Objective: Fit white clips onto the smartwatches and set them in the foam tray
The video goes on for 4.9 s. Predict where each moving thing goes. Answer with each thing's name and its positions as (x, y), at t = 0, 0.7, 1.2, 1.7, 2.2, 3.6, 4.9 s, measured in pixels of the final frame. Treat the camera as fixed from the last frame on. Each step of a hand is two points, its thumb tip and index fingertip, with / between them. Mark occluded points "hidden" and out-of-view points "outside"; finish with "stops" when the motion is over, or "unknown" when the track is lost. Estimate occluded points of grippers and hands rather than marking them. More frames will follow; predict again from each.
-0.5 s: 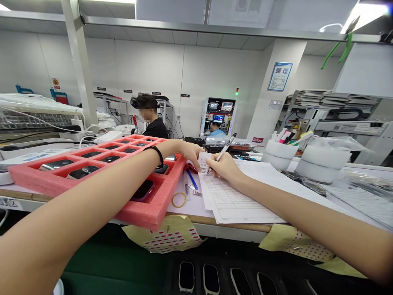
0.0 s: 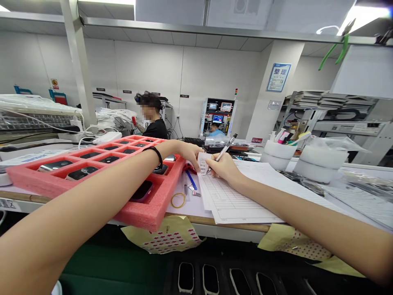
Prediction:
black and clear pen: (223, 151) (224, 150) (223, 150) (224, 151) (249, 148) (299, 159) (294, 160)
printed paper log sheets: (247, 194) (246, 194) (247, 194) (247, 194) (259, 181) (273, 184) (270, 185)
left hand: (201, 174)/(205, 165) (201, 174)/(205, 164) (201, 174)/(204, 165) (201, 174)/(205, 165) (205, 161)/(206, 158) (208, 160)/(204, 156) (209, 159)/(206, 157)
right hand: (208, 163)/(211, 169) (208, 163)/(211, 169) (208, 163)/(211, 169) (208, 163)/(212, 169) (228, 148)/(238, 156) (254, 153)/(256, 168) (253, 154)/(256, 168)

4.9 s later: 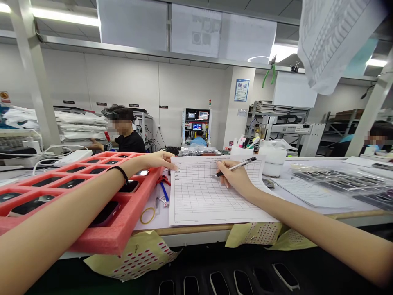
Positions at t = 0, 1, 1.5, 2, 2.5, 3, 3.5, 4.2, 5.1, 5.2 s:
black and clear pen: (237, 166) (247, 161) (210, 184) (205, 184) stops
printed paper log sheets: (216, 191) (216, 194) (231, 194) stops
right hand: (215, 162)/(220, 174) (223, 154)/(224, 167) (213, 175)/(201, 173) (211, 177)/(212, 183) outside/(268, 262) unknown

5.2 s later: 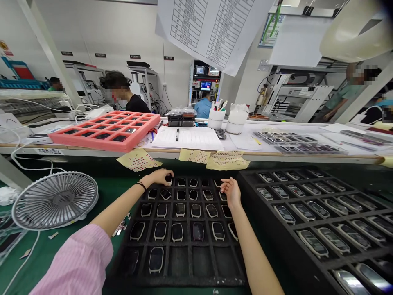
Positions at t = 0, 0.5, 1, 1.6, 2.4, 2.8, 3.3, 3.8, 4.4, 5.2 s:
stack of smartwatches: (168, 178) (184, 180) (196, 180) (190, 184) (165, 222) (166, 224) (166, 226) (165, 230) (161, 247) (156, 250)
small white clip: hidden hidden hidden hidden hidden (128, 221) (146, 221) (153, 227) (151, 238) hidden
left hand: (169, 185)/(175, 178) (182, 186)/(187, 182) (192, 186)/(202, 178) (193, 191)/(194, 176) (135, 228)/(140, 212) (127, 225)/(132, 222) (139, 220)/(143, 224) (153, 227)/(152, 235) (151, 244)/(153, 240) (121, 234)/(123, 236)
right hand: (231, 176)/(223, 181) (242, 175)/(234, 179) (236, 176)/(229, 180) (199, 188)/(196, 185) (164, 210)/(160, 210) (168, 210)/(161, 211) (169, 216)/(166, 204) (162, 230)/(165, 210) (160, 245)/(158, 220) (155, 240)/(159, 219)

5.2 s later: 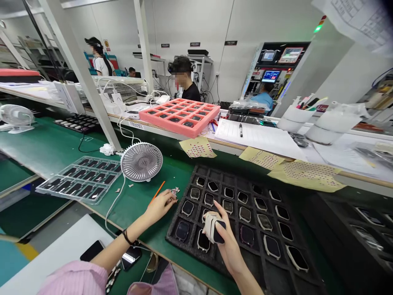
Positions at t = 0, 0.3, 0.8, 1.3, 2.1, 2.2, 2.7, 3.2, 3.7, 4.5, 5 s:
stack of smartwatches: (214, 228) (217, 228) (220, 220) (220, 220) (229, 222) (228, 222) (224, 224) (225, 225) (224, 222) (218, 223) (222, 220)
small white clip: hidden (176, 194) (209, 212) (210, 208) (219, 216) (218, 216) (219, 213) (219, 215) (218, 212) hidden hidden
left hand: (176, 201)/(176, 203) (174, 196)/(175, 198) (211, 211)/(210, 217) (212, 208)/(211, 212) (218, 228)/(224, 207) (215, 220)/(223, 209) (217, 213)/(219, 215) (214, 217)/(220, 217) (206, 218)/(217, 207) (183, 196)/(184, 189) (172, 198)/(176, 195)
right hand: (217, 219)/(215, 203) (221, 218)/(218, 202) (227, 212)/(224, 197) (224, 217)/(227, 199) (232, 222)/(240, 207) (230, 223)/(238, 207) (226, 227)/(235, 210) (228, 228)/(239, 211) (227, 224)/(232, 207) (220, 221)/(224, 202) (228, 213)/(227, 199)

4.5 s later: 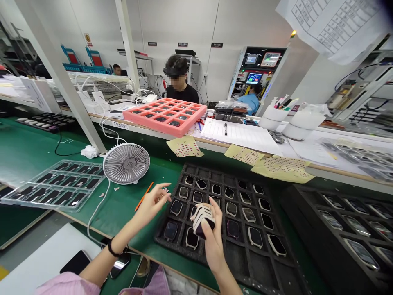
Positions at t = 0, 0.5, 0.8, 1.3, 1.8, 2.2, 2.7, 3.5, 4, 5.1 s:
stack of smartwatches: (204, 221) (208, 218) (201, 218) (199, 230) (199, 236) (193, 249) (199, 238) (209, 221) (212, 219) (229, 205)
left hand: (170, 197)/(172, 189) (160, 199)/(165, 197) (177, 201)/(180, 199) (192, 227)/(197, 230) (192, 238)/(199, 240) (192, 255)/(187, 239) (164, 198)/(165, 197) (168, 194)/(174, 193) (204, 216)/(209, 213) (221, 219)/(230, 195)
right hand: (205, 219)/(210, 200) (213, 211)/(213, 197) (206, 205)/(194, 198) (200, 212)/(189, 213) (197, 218)/(190, 229) (189, 235)/(183, 224) (198, 224)/(195, 207) (212, 213)/(214, 196) (214, 223)/(226, 204) (226, 202)/(235, 185)

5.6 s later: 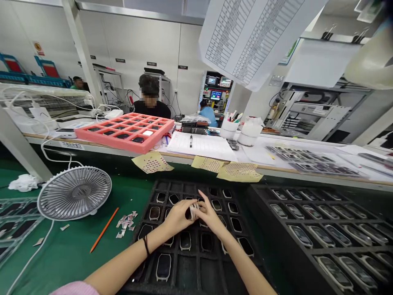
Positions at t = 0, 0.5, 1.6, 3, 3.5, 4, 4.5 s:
stack of smartwatches: (193, 212) (195, 218) (205, 210) hidden hidden (204, 214) (205, 210)
left hand: (194, 218)/(199, 202) (199, 227)/(203, 209) (186, 202)/(191, 200) (184, 211)/(190, 205) (184, 210)/(189, 205) (184, 209)/(188, 204) (186, 203)/(189, 200)
right hand: (194, 210)/(196, 192) (196, 217)/(193, 212) (203, 206)/(203, 203) unknown

